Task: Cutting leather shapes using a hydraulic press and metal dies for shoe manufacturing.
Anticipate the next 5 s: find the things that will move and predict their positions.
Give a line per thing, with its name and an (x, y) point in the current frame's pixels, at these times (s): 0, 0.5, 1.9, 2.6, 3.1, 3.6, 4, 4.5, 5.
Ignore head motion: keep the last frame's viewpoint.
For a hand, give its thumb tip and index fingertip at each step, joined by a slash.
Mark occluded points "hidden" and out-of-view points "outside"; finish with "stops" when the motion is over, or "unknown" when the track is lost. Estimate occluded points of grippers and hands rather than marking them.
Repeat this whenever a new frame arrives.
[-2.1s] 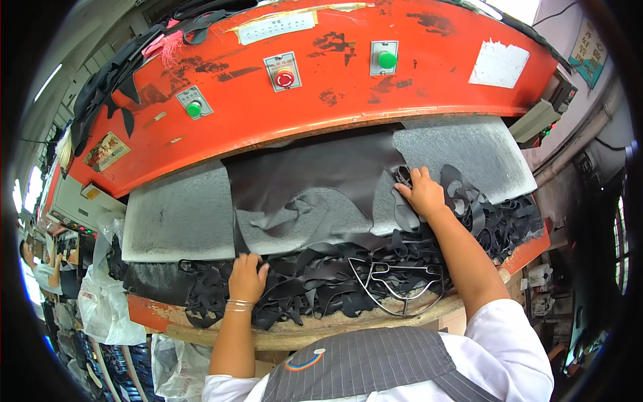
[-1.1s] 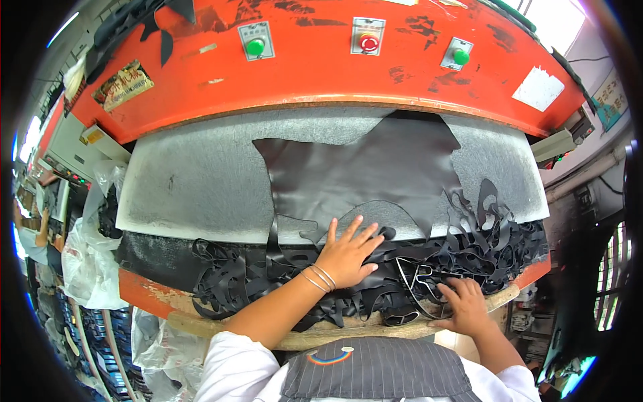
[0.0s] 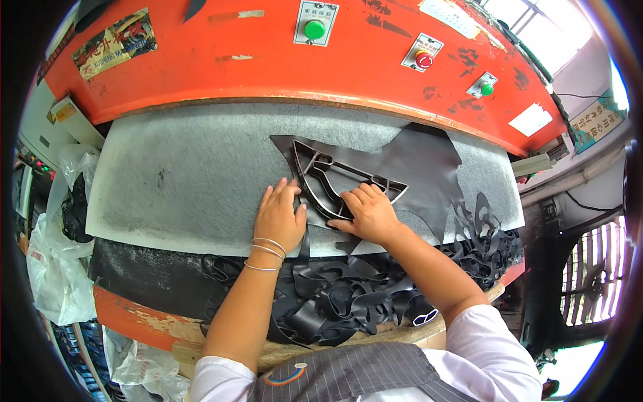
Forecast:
black leather sheet: (377, 179) (377, 179) (377, 179) (377, 179) (377, 179) (384, 176) (359, 177) (362, 160) (368, 158)
large curved metal cutting die: (344, 183) (339, 183) hidden hidden (334, 177) (370, 166) (388, 157) (375, 168) (351, 169)
sliding press table with grey cutting board: (306, 223) (306, 223) (306, 223) (326, 248) (331, 226) stops
left hand: (303, 206)/(297, 190) (293, 203)/(293, 192) (394, 219)/(376, 239) (321, 354)/(309, 351) (309, 227)/(303, 222) (302, 214)/(300, 204) (276, 137)/(260, 136) (266, 123)/(260, 108) (289, 178)/(286, 171)
right hand: (335, 225)/(345, 196) (369, 217)/(378, 201) (544, 170)/(550, 170) (368, 347)/(371, 336) (313, 207)/(306, 199) (378, 131)/(378, 126) (426, 159)/(426, 157) (411, 171)/(411, 170) (386, 165)/(387, 161)

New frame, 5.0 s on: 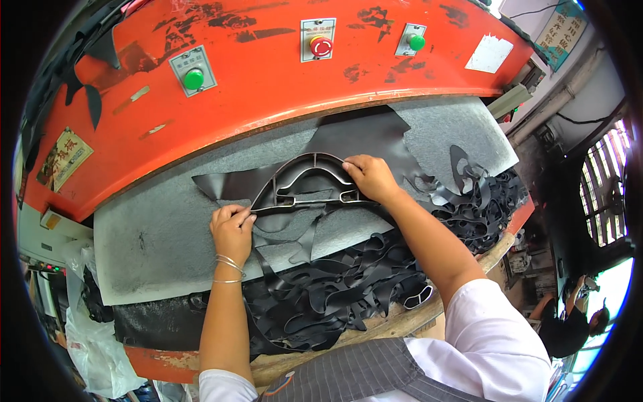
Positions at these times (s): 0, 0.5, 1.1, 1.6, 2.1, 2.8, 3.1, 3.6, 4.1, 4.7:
black leather sheet: (337, 166) (337, 166) (337, 166) (337, 166) (337, 166) (337, 166) (337, 166) (348, 153) (327, 163) (272, 186)
large curved metal cutting die: (311, 186) (313, 184) (311, 185) (323, 198) (323, 198) (323, 198) (323, 198) (304, 184) (384, 155) (423, 163)
sliding press table with grey cutting board: (311, 239) (311, 239) (311, 239) (311, 239) (311, 239) (326, 257) (321, 237) stops
left hand: (252, 219)/(248, 212) (248, 220)/(244, 218) (247, 221)/(244, 215) (248, 225)/(238, 216) (286, 286)/(266, 309) (328, 370)/(319, 373) (285, 322)/(272, 330) (241, 185)/(223, 175) (224, 197)/(209, 199) (223, 214)/(207, 212)
right hand: (343, 170)/(346, 163) (357, 208)/(362, 169) (356, 207)/(361, 171) (419, 165)/(430, 136) (516, 130)/(521, 116) (364, 366)/(363, 358) (362, 348)/(354, 322) (325, 211)/(324, 162) (400, 191)/(412, 152) (435, 192)/(456, 168)

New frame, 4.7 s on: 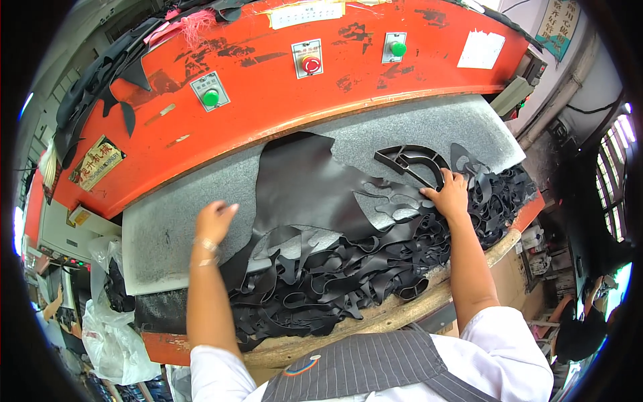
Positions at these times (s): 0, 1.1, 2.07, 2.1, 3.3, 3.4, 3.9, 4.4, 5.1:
black leather sheet: (306, 191) (306, 191) (306, 191) (306, 191) (306, 191) (306, 191) (306, 191) (306, 191) (263, 201)
large curved metal cutting die: (415, 166) (290, 194) (288, 196) (288, 196) hidden hidden hidden (281, 220) (349, 173)
sliding press table with grey cutting board: (332, 226) (332, 226) (332, 226) (332, 226) (332, 226) (332, 226) (323, 252) (317, 232) (317, 232)
left hand: (239, 207)/(227, 206) (243, 221)/(232, 205) (239, 229)/(232, 217) (238, 229)/(232, 217) (227, 231)/(222, 244) (247, 280)/(241, 293) (314, 360)/(310, 362) (267, 304)/(261, 303) (238, 274)/(238, 266)
right hand: (425, 192)/(446, 170) (316, 221)/(328, 195) (341, 219)/(338, 193) (340, 219)/(338, 193) (487, 113)/(498, 116) (475, 166)/(494, 145) (359, 356)/(358, 347) (320, 304)/(318, 282) (373, 188)/(378, 182)

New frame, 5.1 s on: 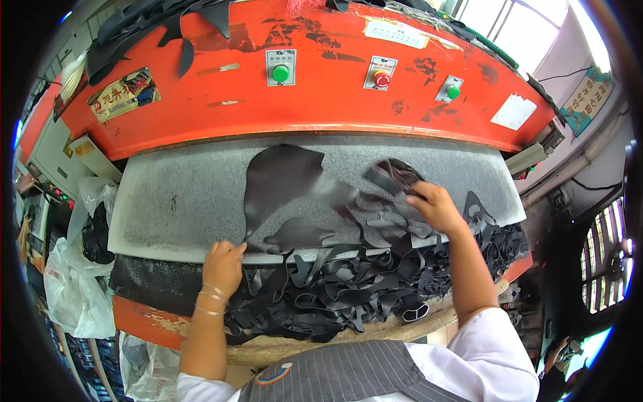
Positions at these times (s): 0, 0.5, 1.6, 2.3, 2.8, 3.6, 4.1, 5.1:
large curved metal cutting die: (397, 181) (425, 213) (341, 206) (293, 198) (294, 190) (242, 232) (280, 233) (304, 180)
bunch of cut black leather pieces: hidden hidden hidden hidden hidden (246, 248) (221, 257) (227, 192)
left hand: (243, 256)/(245, 247) (313, 228)/(313, 213) (263, 253)/(246, 225) (255, 241)/(241, 226) (244, 232)/(236, 223) (253, 289)/(254, 253) (198, 262)/(216, 279) (213, 181)/(228, 189)
right hand: (409, 202)/(414, 198) (422, 235)/(424, 226) (376, 229)/(386, 211) (336, 217)/(339, 186) (304, 216)/(303, 198) (262, 320)/(248, 277) (308, 318)/(293, 292) (319, 195)/(309, 181)

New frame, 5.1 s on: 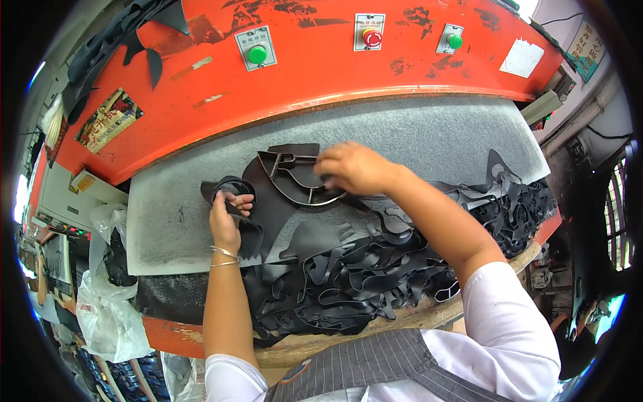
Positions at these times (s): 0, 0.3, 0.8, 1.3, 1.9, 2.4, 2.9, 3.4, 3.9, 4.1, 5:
large curved metal cutting die: (306, 178) (312, 174) (295, 185) (304, 186) (292, 188) (280, 190) (283, 190) (278, 192) (281, 193) (280, 194) (282, 189)
bunch of cut black leather pieces: (233, 201) (228, 205) (206, 231) (235, 234) (233, 237) (241, 243) (241, 240) (232, 240) (240, 241) (237, 239) (232, 220)
left hand: (217, 193)/(233, 198) (213, 207)/(228, 210) (202, 242)/(220, 244) (240, 229)/(247, 218) (241, 240)/(254, 241) (256, 260)/(262, 247) (254, 256)/(258, 259) (247, 255)/(248, 260) (260, 262)/(258, 258) (257, 261)/(255, 257) (242, 237)/(247, 233)
right hand: (328, 188)/(315, 175) (285, 193)/(281, 192) (318, 158)/(323, 152) (333, 168)/(339, 167) (302, 156)/(302, 151) (285, 147)/(285, 142) (324, 158)/(315, 139) (326, 151)/(317, 135) (329, 149)/(324, 135) (328, 152)/(324, 139) (327, 144)/(321, 130)

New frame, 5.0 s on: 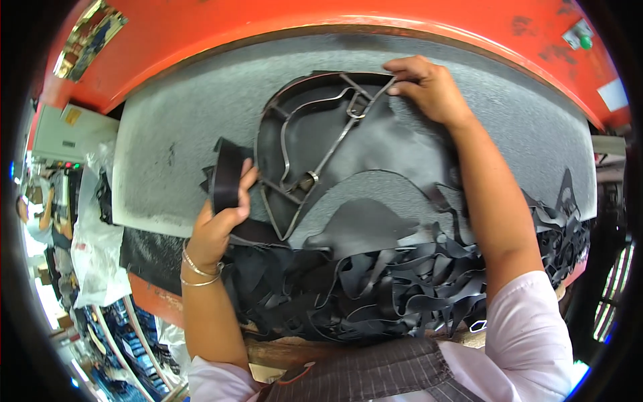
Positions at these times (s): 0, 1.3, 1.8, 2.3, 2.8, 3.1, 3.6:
large curved metal cutting die: (313, 143) (302, 200) (302, 200) (302, 200) (302, 200) (305, 172) (389, 176)
bunch of cut black leather pieces: (228, 183) (162, 378) outside (290, 367) (265, 353) hidden hidden
sliding press table with grey cutting board: (347, 201) (347, 201) (347, 201) (367, 219) (357, 224) stops
left hand: (241, 212)/(249, 204) (132, 375)/(154, 362) outside (334, 372)/(326, 364) (327, 357)/(319, 345) (304, 287)/(302, 270) (301, 281)/(300, 259)

